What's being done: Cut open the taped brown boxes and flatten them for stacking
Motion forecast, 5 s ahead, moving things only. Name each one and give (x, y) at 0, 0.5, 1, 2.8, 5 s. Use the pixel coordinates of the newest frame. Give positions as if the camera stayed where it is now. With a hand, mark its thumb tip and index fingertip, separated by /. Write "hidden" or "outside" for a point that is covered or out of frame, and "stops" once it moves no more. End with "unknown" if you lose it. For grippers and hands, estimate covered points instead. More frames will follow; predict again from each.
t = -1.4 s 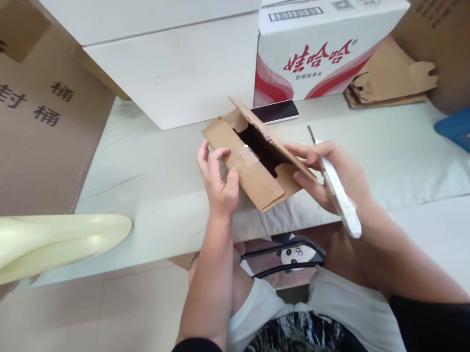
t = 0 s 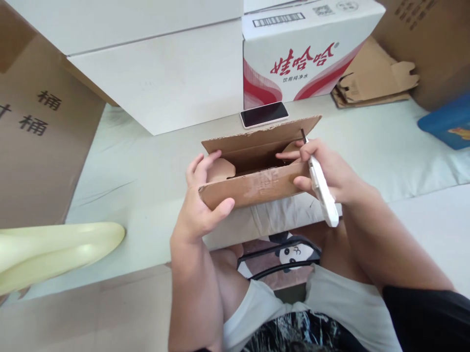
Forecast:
white utility knife: (321, 186) (374, 169) (351, 148) (287, 180) (464, 43)
small brown cardboard box: (258, 166) (271, 161) hidden (245, 131) (439, 30)
left hand: (236, 202)/(222, 158) (232, 208)/(210, 182) unknown
right hand: (288, 187)/(301, 165) (325, 169)/(353, 153) (321, 140)/(332, 131) (265, 178)/(280, 164) (442, 37)/(427, 42)

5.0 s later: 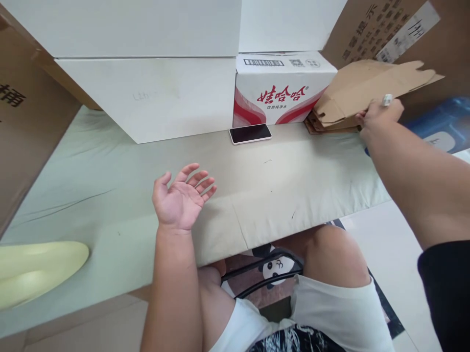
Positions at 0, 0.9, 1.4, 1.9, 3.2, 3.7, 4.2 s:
white utility knife: (386, 101) (144, 149) (34, 59) (21, 93) (304, 198) (283, 186) (298, 186)
small brown cardboard box: (371, 90) (332, 116) stops
small brown cardboard box: hidden (6, 84) (72, 87) (43, 108) (229, 167) (220, 169) (218, 180)
left hand: (170, 169)/(192, 168) (134, 187)/(140, 187) (134, 185)/(139, 185) (99, 200)/(118, 198) (198, 164)/(205, 165) (177, 192)/(176, 187) (198, 186)/(163, 164)
right hand: (373, 94)/(365, 96) (123, 148)/(118, 141) (12, 47)/(12, 48) (18, 71)/outside (280, 190)/(291, 184) (260, 182)/(280, 169) (268, 186)/(288, 170)

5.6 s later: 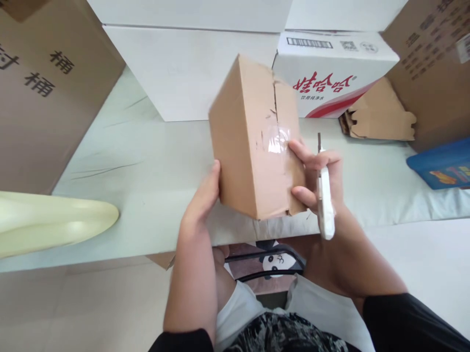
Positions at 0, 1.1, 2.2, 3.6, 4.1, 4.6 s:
white utility knife: (324, 196) (368, 178) (340, 188) (297, 195) (322, 168) (310, 173)
small brown cardboard box: (257, 139) (276, 176) (273, 178) (245, 149) (236, 153) (247, 154)
left hand: (216, 156)/(234, 169) (269, 192)/(269, 171) (267, 190)/(267, 173) (261, 196)/(255, 176) (229, 179)/(190, 140) (238, 180)/(196, 142)
right hand: (288, 191)/(310, 172) (312, 160)/(307, 161) (294, 178)/(289, 184) (263, 188)/(279, 173) (294, 156)/(303, 152) (282, 175)/(303, 158)

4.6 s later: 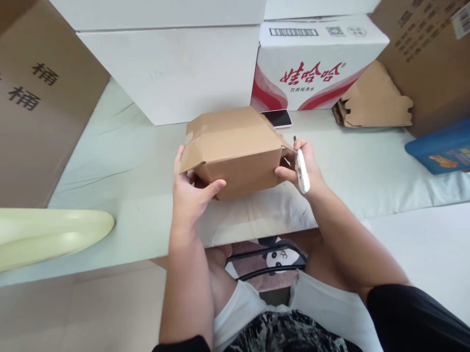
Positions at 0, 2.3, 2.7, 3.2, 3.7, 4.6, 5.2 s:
white utility knife: (301, 168) hidden (341, 152) (363, 173) outside (367, 120) (160, 133)
small brown cardboard box: (235, 154) (259, 185) (219, 153) (261, 131) outside (371, 105) (371, 105)
left hand: (227, 181)/(184, 145) (190, 170)/(214, 168) (176, 161)/(168, 160) (193, 162)/(187, 160) (198, 165)/(198, 166) (178, 167)/(182, 171) (138, 178)/(146, 183)

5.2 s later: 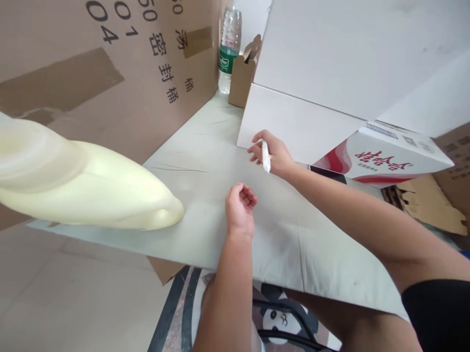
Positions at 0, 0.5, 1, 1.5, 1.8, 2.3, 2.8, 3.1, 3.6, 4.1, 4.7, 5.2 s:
white utility knife: (265, 155) (254, 157) (305, 188) (300, 188) (278, 182) (210, 94) (238, 120) (389, 229) outside outside (413, 250) (392, 256)
small brown cardboard box: (242, 78) (242, 78) (242, 78) (242, 78) (242, 78) (226, 110) (219, 131) (288, 201) (358, 211) (329, 227) (320, 207) (318, 213)
left hand: (243, 184)/(243, 190) (225, 180)/(227, 188) (240, 182)/(238, 189) (234, 182)/(237, 188) (226, 184)/(229, 191) (220, 186)/(223, 191) (199, 194)/(199, 201) (217, 188)/(215, 197) (265, 177)/(260, 182) (328, 201)/(303, 187) (315, 203)/(286, 196) (305, 194)/(269, 171)
right hand: (249, 148)/(254, 144) (231, 146)/(241, 149) (297, 173)/(293, 178) (288, 172)/(287, 179) (257, 164)/(263, 170) (224, 87)/(215, 81) (235, 123)/(227, 125) (363, 201)/(388, 222) (446, 261)/outside (366, 307)/(382, 335) (367, 238)/(406, 248) (359, 238)/(389, 257)

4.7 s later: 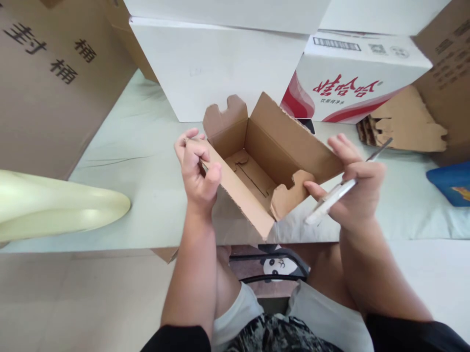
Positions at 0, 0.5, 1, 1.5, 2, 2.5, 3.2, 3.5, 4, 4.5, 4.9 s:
white utility knife: (342, 189) (323, 199) (326, 203) (332, 209) (333, 193) (365, 197) (427, 187) (398, 194) (358, 194) (385, 184) (343, 172)
small brown cardboard box: (257, 166) (254, 174) (261, 175) (255, 187) (246, 144) (286, 174) (280, 179) (289, 184) (286, 183) (285, 183) (251, 158)
left hand: (222, 166)/(206, 165) (197, 159)/(180, 142) (219, 158)/(213, 145) (226, 159)/(232, 155) (181, 146)/(198, 148) unknown
right hand: (300, 187)/(337, 188) (295, 189)/(321, 201) (305, 180)/(321, 179) (303, 200)/(307, 185) (306, 181)/(306, 175) (320, 182)/(333, 174) (416, 159)/(381, 146) (332, 171)/(319, 170) (302, 175)/(297, 180) (307, 184)/(308, 192) (319, 155)/(323, 161)

